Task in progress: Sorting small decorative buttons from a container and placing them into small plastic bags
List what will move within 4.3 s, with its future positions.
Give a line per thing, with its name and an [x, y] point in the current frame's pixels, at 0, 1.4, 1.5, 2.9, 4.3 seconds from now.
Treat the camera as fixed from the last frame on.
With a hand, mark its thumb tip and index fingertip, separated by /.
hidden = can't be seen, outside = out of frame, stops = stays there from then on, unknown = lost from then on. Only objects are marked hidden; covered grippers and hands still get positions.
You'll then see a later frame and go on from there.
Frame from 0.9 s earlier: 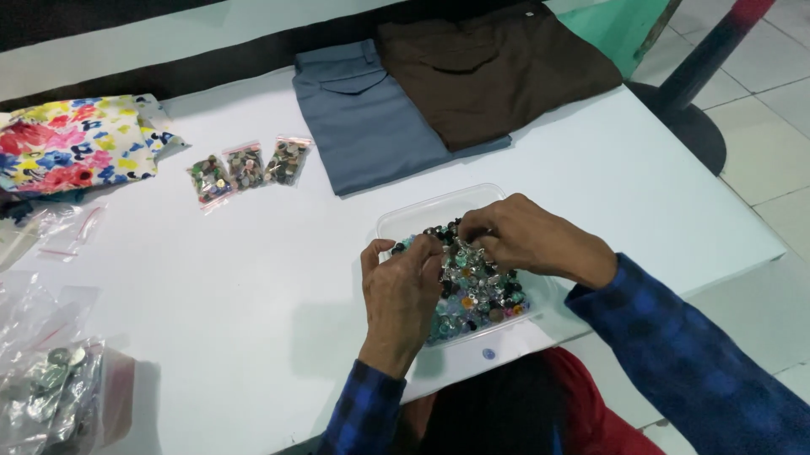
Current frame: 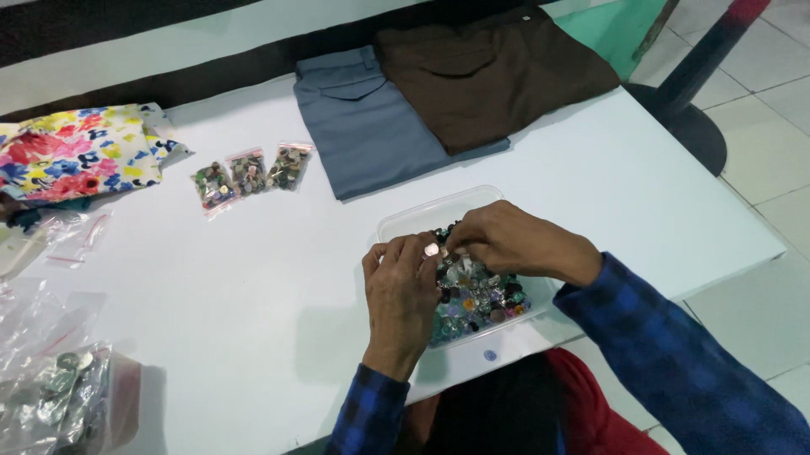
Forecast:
round silver metal button: [432, 249] hidden hidden [300, 338] [303, 358]
round dark metal button: [445, 252] [431, 239] [399, 268] [301, 340] [308, 355]
left hand: [437, 254]/[436, 243] [430, 259]/[422, 260] [399, 282]/[391, 284] [294, 357]/[283, 327] [304, 376]/[290, 347]
right hand: [462, 249]/[450, 249] [440, 247]/[422, 233] [400, 271]/[383, 257] [300, 351]/[290, 340] [306, 374]/[298, 355]

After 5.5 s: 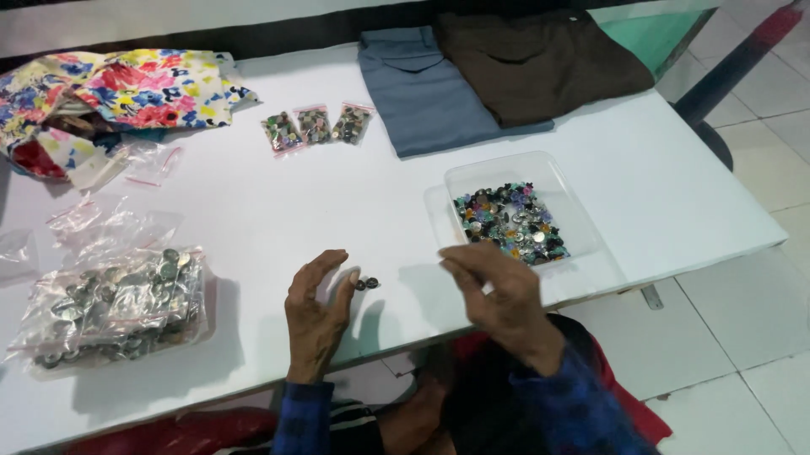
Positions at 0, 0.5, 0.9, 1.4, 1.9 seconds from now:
left hand: [356, 274]/[344, 257] [483, 227]/[492, 210] [476, 211]/[482, 198] [479, 217]/[487, 198] [474, 204]/[480, 201]
right hand: [445, 266]/[437, 256] [488, 224]/[481, 218] [495, 231]/[493, 224] [497, 207]/[488, 204] [492, 228]/[475, 227]

